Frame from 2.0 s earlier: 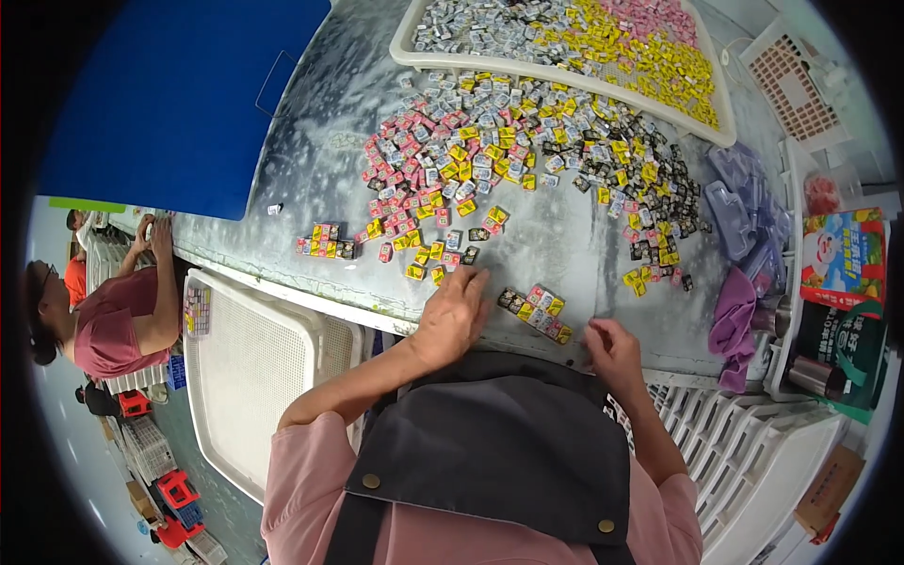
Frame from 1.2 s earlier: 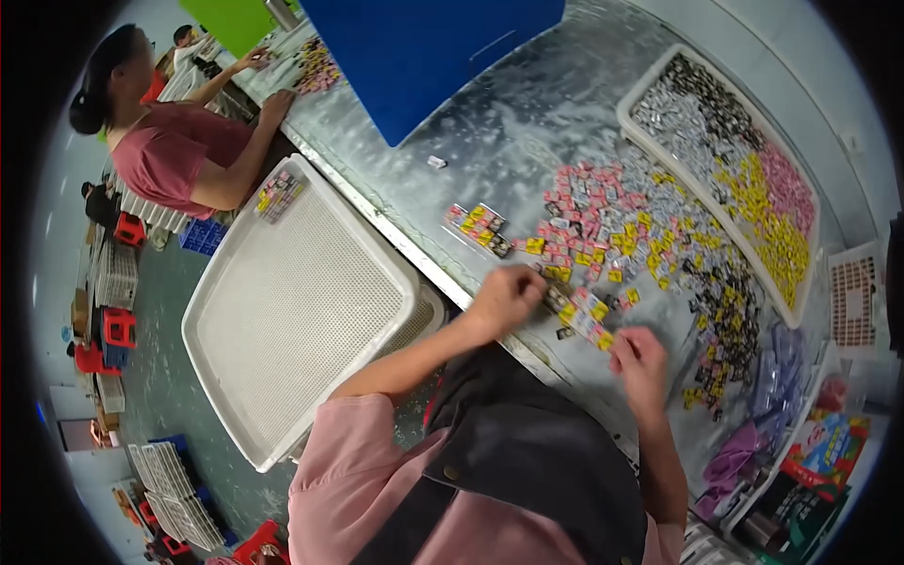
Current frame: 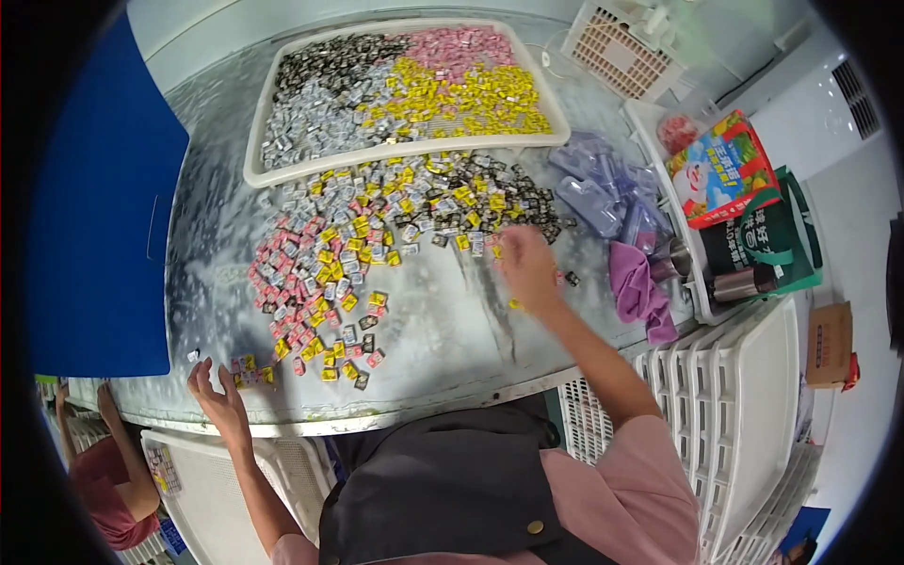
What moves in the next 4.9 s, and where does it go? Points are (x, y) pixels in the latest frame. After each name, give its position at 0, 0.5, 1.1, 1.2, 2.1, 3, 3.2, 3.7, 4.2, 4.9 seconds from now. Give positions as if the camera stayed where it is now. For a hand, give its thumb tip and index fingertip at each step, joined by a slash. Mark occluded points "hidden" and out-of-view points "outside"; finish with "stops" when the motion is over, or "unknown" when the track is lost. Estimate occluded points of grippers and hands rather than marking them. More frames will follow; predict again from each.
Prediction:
clear plastic blister tray: hidden hidden hidden hidden hidden hidden hidden (581, 201) (444, 351) (428, 354)
purple cloth: (638, 290) (638, 290) (638, 290) (638, 290) (657, 300) (639, 293) stops
left hand: (220, 368)/(208, 359) (303, 338)/(296, 326) (321, 346)/(316, 333) (322, 345)/(318, 333) (339, 347)/(337, 332) (359, 345)/(356, 335) (363, 353)/(361, 342) (363, 358)/(362, 349) (374, 360)/(367, 344) (377, 335)/(368, 314)
right hand: (504, 242)/(505, 234) (586, 230)/(592, 226) (587, 222)/(594, 220) (590, 216)/(597, 217) (614, 273)/(623, 274) (584, 233)/(585, 223) (592, 234)/(591, 226) (589, 220)/(598, 220) (461, 348)/(459, 346) (401, 304)/(391, 296)

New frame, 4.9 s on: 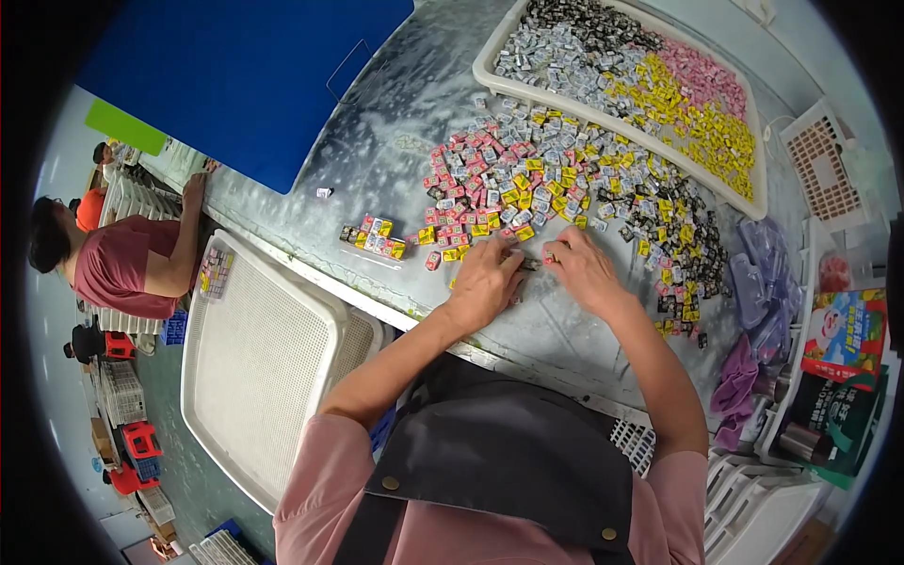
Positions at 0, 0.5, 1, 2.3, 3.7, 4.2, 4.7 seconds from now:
left hand: (517, 278)/(521, 255) (544, 275)/(547, 248) (535, 264)/(541, 242) (518, 267)/(517, 254) (532, 269)/(538, 244) stops
right hand: (554, 264)/(548, 252) (584, 267)/(585, 251) (565, 274)/(564, 254) (601, 255)/(606, 245) (593, 209)/(587, 196) (587, 201)/(583, 196) (605, 285)/(609, 277)

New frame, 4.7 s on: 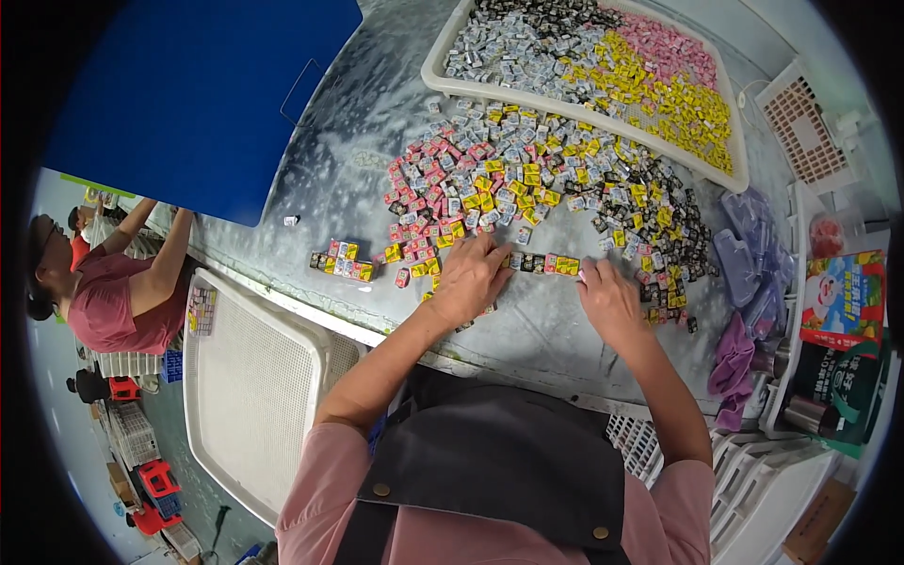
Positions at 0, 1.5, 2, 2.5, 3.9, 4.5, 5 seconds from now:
left hand: (506, 272)/(509, 248) (505, 275)/(507, 242) (521, 335)/(526, 310) (507, 336)/(510, 323) (519, 279)/(530, 256) (511, 278)/(527, 254) (507, 279)/(523, 257)
right hand: (583, 281)/(587, 272) (582, 314)/(577, 296) (583, 307)/(581, 292) (574, 277)/(579, 266) (554, 280)/(550, 263) (553, 278)/(551, 261) (546, 282)/(545, 262)

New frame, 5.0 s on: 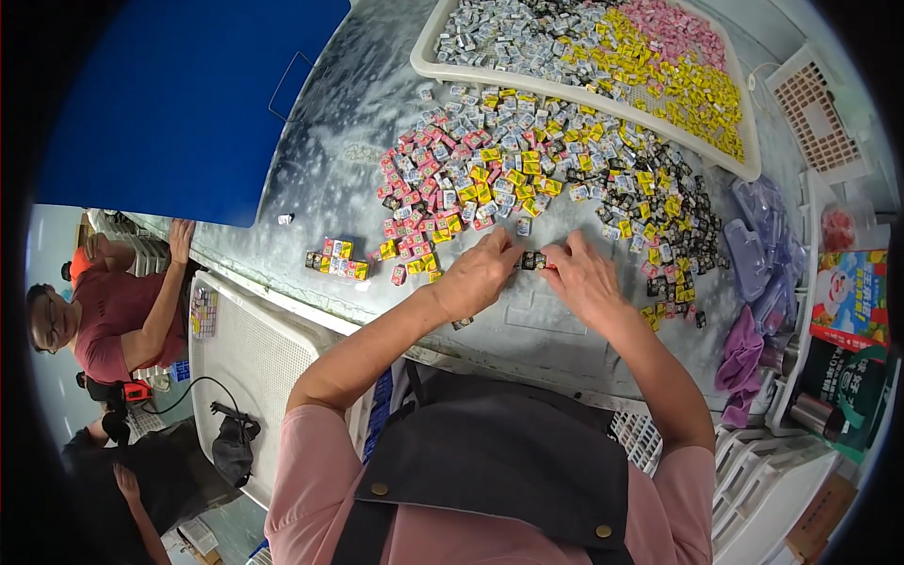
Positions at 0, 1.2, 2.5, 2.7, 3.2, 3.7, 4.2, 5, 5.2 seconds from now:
row of yellow, black and pink erasers: (534, 260) (542, 318) stops
left hand: (508, 272)/(524, 249) (504, 334)/(516, 315) (489, 336)/(497, 306) (464, 315)/(475, 292) (514, 233)/(515, 201) (519, 255)/(516, 221) (512, 261)/(510, 248) (540, 259)/(548, 239) (542, 249)/(552, 229)
right hand: (549, 274)/(548, 253) (577, 343)/(574, 326) (536, 331)/(532, 294) (493, 290)/(470, 268) (546, 233)/(546, 217) (552, 237)/(545, 216) (581, 240)/(584, 225) (582, 260)/(588, 244) (586, 272)/(593, 245)

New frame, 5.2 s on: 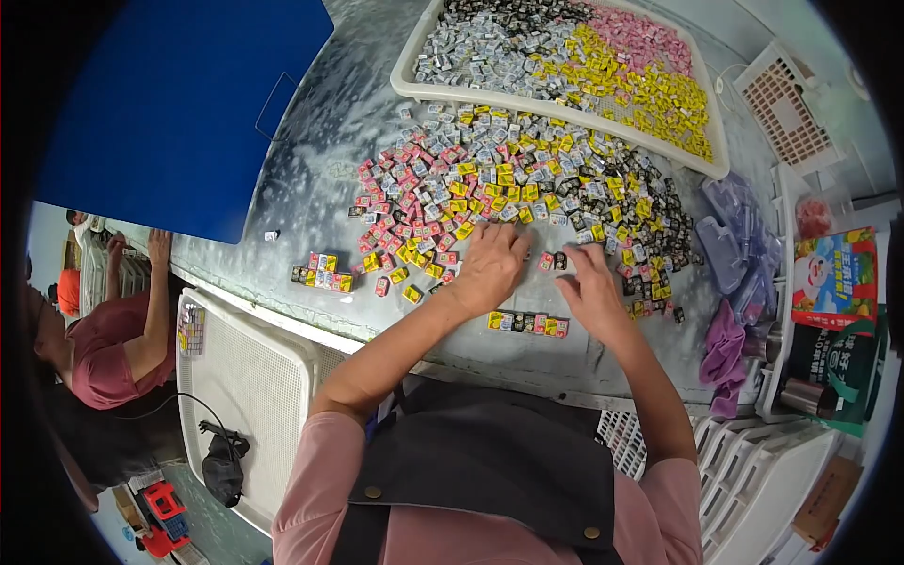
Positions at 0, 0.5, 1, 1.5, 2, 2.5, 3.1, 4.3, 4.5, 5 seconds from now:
small bunch of grey, pink and black erasers: (551, 261) (538, 268) (532, 306) (528, 302) (531, 303) stops
left hand: (519, 258)/(528, 239) (523, 276)/(532, 257) (521, 315)/(527, 298) (518, 314)/(519, 298) (516, 322)/(524, 308) (517, 321)/(528, 305) (531, 326)/(530, 302) (502, 362)/(513, 319) (510, 360)/(518, 315) (495, 309)/(490, 304)
right hand: (563, 277)/(569, 251) (542, 279)/(542, 261) (537, 317)/(540, 302) (541, 322)/(534, 307) (546, 324)/(542, 311) (547, 323)/(543, 312) (554, 320)/(545, 309) (547, 352)/(551, 305) (569, 330)/(576, 303) (583, 316)/(583, 310)

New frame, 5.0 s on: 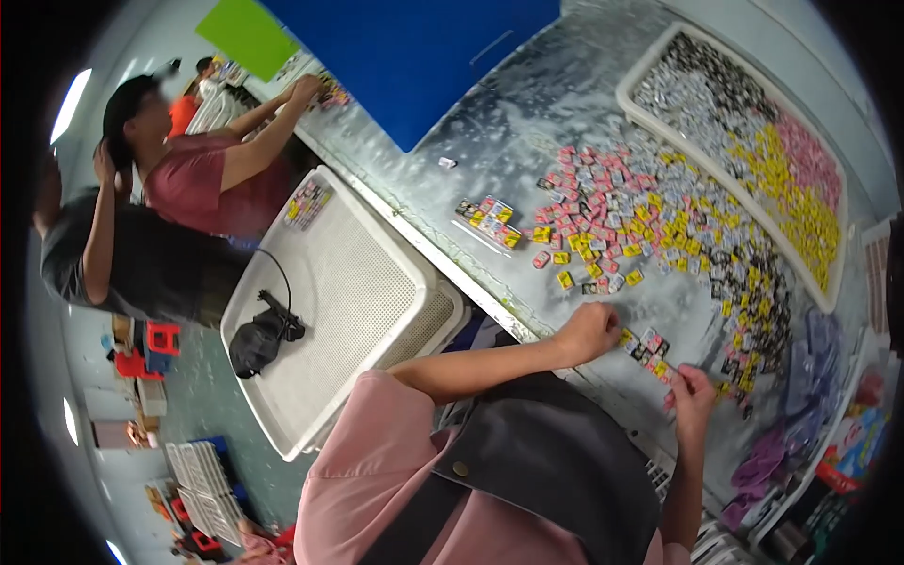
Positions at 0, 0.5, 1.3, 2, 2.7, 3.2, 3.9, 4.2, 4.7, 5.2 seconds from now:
clear plastic blister tray: (648, 353) (553, 259) (488, 222) (502, 219) stops
row of yellow, black and pink erasers: (643, 356) (549, 263) (484, 224) (496, 222) stops
small bunch of grey, pink and black erasers: (655, 342) (573, 246) (505, 211) stops
left hand: (616, 331)/(613, 325) (534, 235)/(533, 234) (472, 201)/(472, 203) (467, 196)/(461, 180) (629, 267)/(632, 227) (623, 267)/(628, 231) (629, 271)/(632, 237) unknown
right hand: (676, 375)/(677, 371) (613, 290)/(617, 287) (538, 241)/(544, 242) (583, 265)/(590, 257) (795, 400)/(800, 399) (805, 425)/(811, 422) (780, 388)/(783, 384) (782, 389)/(785, 384) (788, 395)/(789, 390) (793, 376)/(795, 390)

